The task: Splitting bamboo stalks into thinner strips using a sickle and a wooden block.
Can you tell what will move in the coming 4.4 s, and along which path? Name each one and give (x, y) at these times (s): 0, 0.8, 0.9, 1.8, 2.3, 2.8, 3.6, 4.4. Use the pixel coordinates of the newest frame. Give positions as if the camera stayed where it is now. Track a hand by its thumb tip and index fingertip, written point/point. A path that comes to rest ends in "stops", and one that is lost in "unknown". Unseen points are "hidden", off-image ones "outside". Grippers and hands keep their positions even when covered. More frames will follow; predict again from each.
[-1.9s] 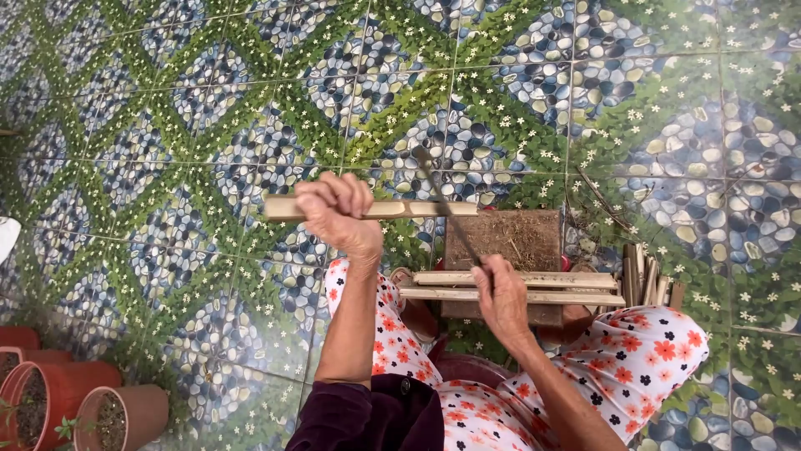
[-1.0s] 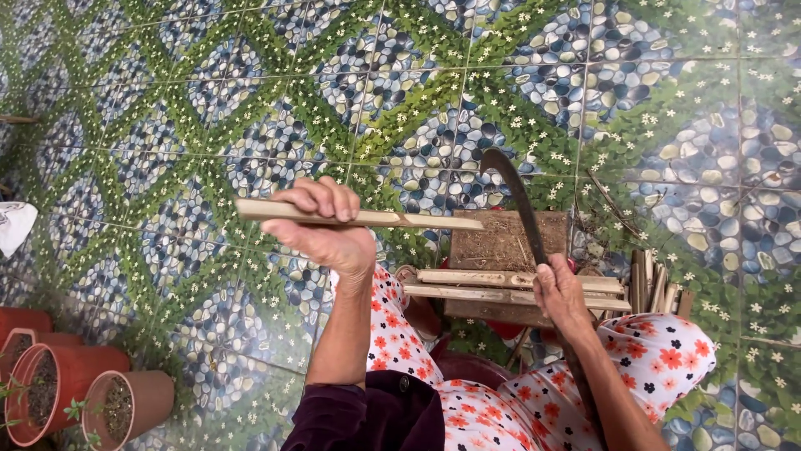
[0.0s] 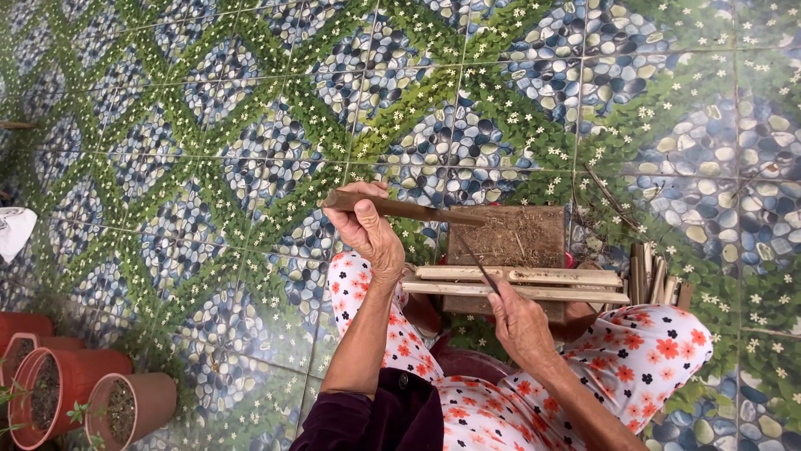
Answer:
split bamboo strip: (407, 210) (411, 219) (411, 220) (416, 227) (414, 227) (417, 232) (413, 233) (420, 237)
long-handled sickle: (481, 268) (492, 278) (482, 285) (490, 279) (486, 282) (481, 288) (481, 282) (501, 269)
left hand: (358, 203)/(358, 194) (372, 218)/(372, 211) (376, 222)/(376, 216) (383, 234)/(381, 226) (382, 235)/(379, 226) (391, 244)/(387, 236) (381, 244)/(378, 236) (386, 252)/(387, 250)
right hand: (493, 296)/(492, 271) (505, 306)/(505, 284) (499, 316)/(496, 290) (504, 311)/(505, 287) (498, 315)/(494, 287) (504, 323)/(501, 303) (500, 316)/(501, 287) (512, 304)/(518, 290)

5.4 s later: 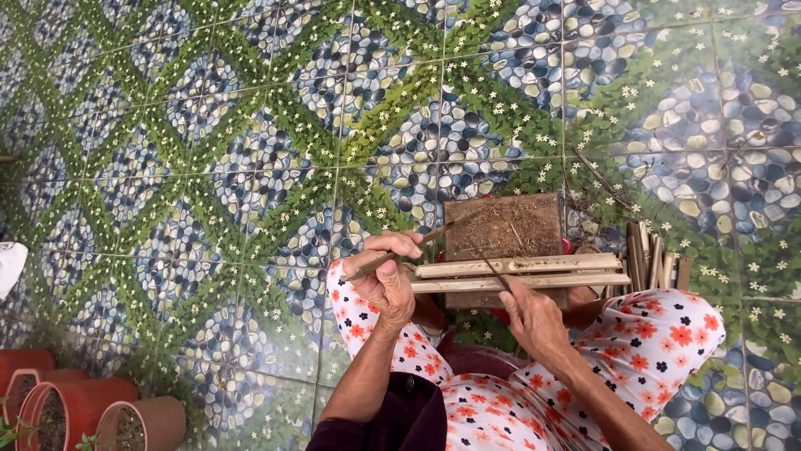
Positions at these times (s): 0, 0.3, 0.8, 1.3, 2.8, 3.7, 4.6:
split bamboo strip: (423, 239) (424, 240) (403, 233) (384, 243) (368, 231) (352, 227) (404, 230)
long-handled sickle: (492, 267) (496, 257) (467, 266) (477, 264) (530, 221) (557, 219) (568, 222)
left hand: (383, 263)/(383, 260) (384, 262)/(382, 262) (356, 242)/(369, 253) (321, 282)/(343, 286) (250, 286)/(297, 250) (205, 285)/(251, 250) (272, 237)/(312, 194)
right hand: (503, 296)/(503, 294) (507, 282)/(510, 271) (488, 299)/(487, 277) (494, 295)/(493, 271) (543, 244)/(536, 229) (558, 230)/(543, 257) (555, 246)/(561, 262)

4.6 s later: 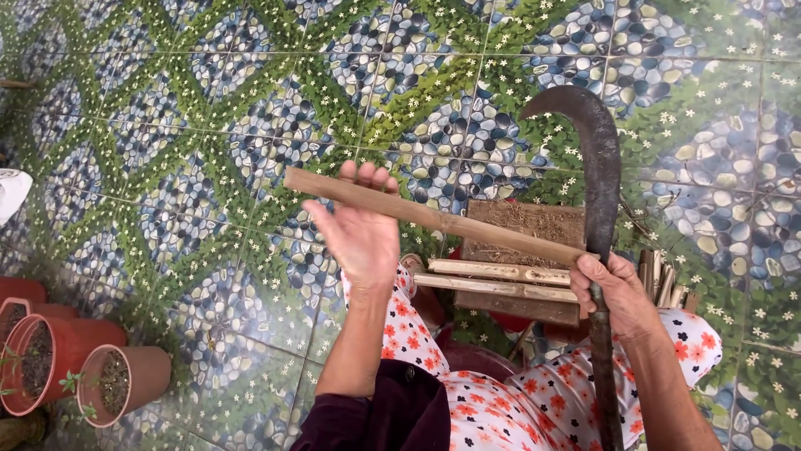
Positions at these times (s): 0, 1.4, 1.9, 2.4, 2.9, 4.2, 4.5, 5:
split bamboo strip: (434, 219) (493, 213) (498, 232) (491, 249) (483, 254) (439, 275) stops
long-handled sickle: (598, 238) (506, 275) (561, 229) (573, 219) (571, 218) (554, 228) (578, 211) (544, 247)
left hand: (305, 205)/(351, 168) (477, 273)/(483, 263) (477, 281)/(488, 249) (472, 297)/(476, 261) (463, 300)/(467, 265) (432, 299)/(435, 272) (430, 304)/(438, 273) (432, 307)/(442, 270)
right hand: (581, 260)/(584, 277) (525, 299)/(522, 271) (568, 256)/(574, 229) (588, 241)/(588, 223) (585, 242)/(588, 225) (553, 253)/(560, 239) (590, 230)/(594, 218) (551, 256)/(520, 251)

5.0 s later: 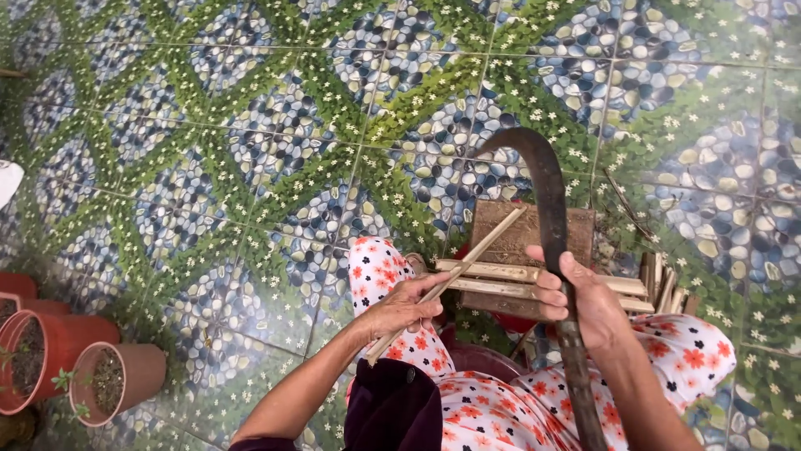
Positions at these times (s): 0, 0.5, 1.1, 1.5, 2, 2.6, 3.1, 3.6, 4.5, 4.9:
split bamboo strip: (451, 277) (449, 267) (474, 230) (472, 225) (470, 237) (459, 234) (457, 231) (462, 229) (462, 221) (466, 220)
long-handled sickle: (554, 248) (538, 257) (518, 263) (514, 268) (497, 280) (501, 282) (492, 276) (495, 285) (490, 280) (502, 279)
left hand: (442, 307)/(451, 270) (427, 274)/(444, 262) (450, 261)/(459, 235) (449, 225)/(449, 223) (446, 227)/(443, 223) (437, 237)/(430, 222) (439, 233)/(433, 222) (450, 230)/(441, 217) (446, 219)/(438, 209) (451, 217)/(441, 208)
right hand: (562, 258)/(530, 252) (541, 270)/(515, 261) (514, 283)/(501, 278) (509, 289)/(496, 282) (517, 313)/(516, 303) (507, 313)/(510, 303) (498, 314)/(499, 304) (499, 327)/(495, 313) (494, 317)/(493, 309) (501, 314)/(500, 308)

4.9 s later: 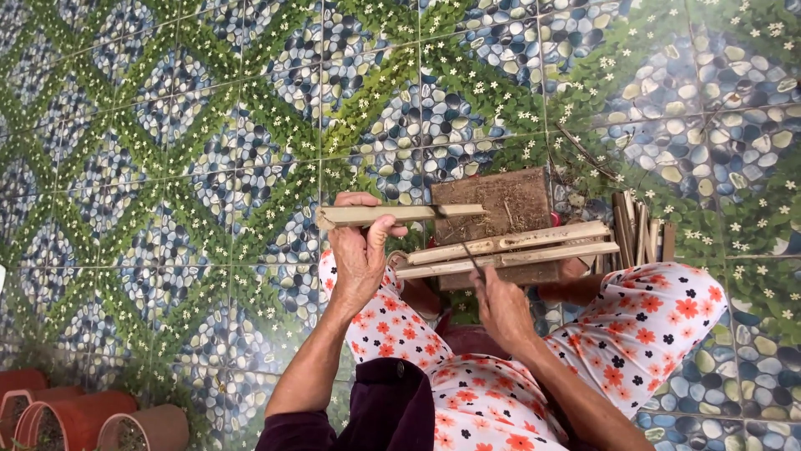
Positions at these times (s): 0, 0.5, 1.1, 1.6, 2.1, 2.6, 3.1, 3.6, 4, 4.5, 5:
long-handled sickle: (471, 258) (468, 261) (462, 262) (452, 270) (454, 270) (470, 261) (481, 259) (467, 259) (451, 270) (465, 259) (464, 259)
left hand: (387, 215)/(378, 207) (393, 219)/(385, 207) (382, 224)/(376, 215) (378, 225)/(374, 214) (384, 225)/(379, 212) (391, 226)/(382, 216) (392, 227)/(381, 215) (387, 231)/(377, 217) (381, 233)/(375, 218) (382, 234)/(370, 224) (381, 232)/(369, 222)
right hand: (478, 292)/(476, 286) (479, 300)/(476, 292) (481, 296)/(477, 291) (476, 302)/(477, 300) (480, 297)/(483, 301) (486, 302)/(488, 292) (487, 288)/(490, 284) (484, 287)/(477, 280) (475, 303)/(468, 288) (482, 287)/(475, 282) (482, 286)/(478, 280)

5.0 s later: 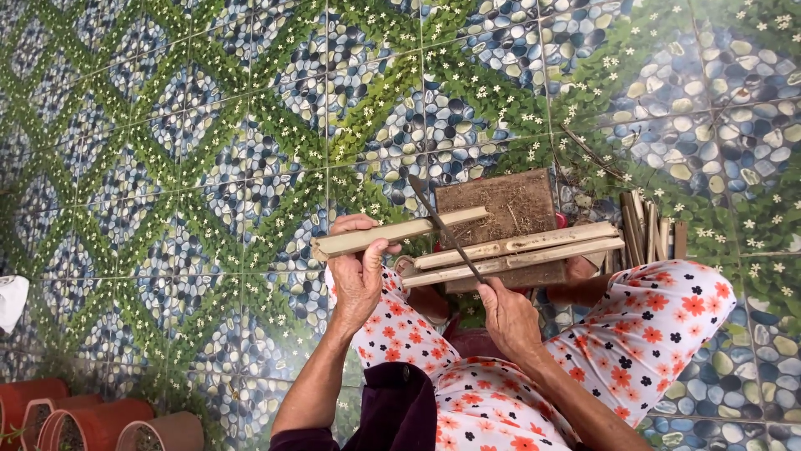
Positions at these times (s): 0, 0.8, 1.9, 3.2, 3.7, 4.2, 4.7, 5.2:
split bamboo strip: (403, 231) (407, 233) (396, 242) (404, 246) (414, 241) (427, 241) stops
long-handled sickle: (467, 261) (478, 263) (455, 278) (461, 263) (456, 278) (473, 258) (460, 270) (473, 257)
left hand: (381, 236)/(370, 227) (390, 240)/(377, 228) (375, 237)/(389, 226) (385, 251)/(400, 231) (395, 255)/(405, 245) (400, 255)/(413, 241) (394, 254)/(407, 241) (390, 256)/(405, 245)
right hand: (486, 287)/(482, 281) (485, 284)/(487, 280) (465, 300)/(468, 280) (473, 288)/(473, 274) (470, 304)/(468, 282) (480, 282)/(484, 264) (472, 297)/(474, 277) (481, 281)/(486, 263)

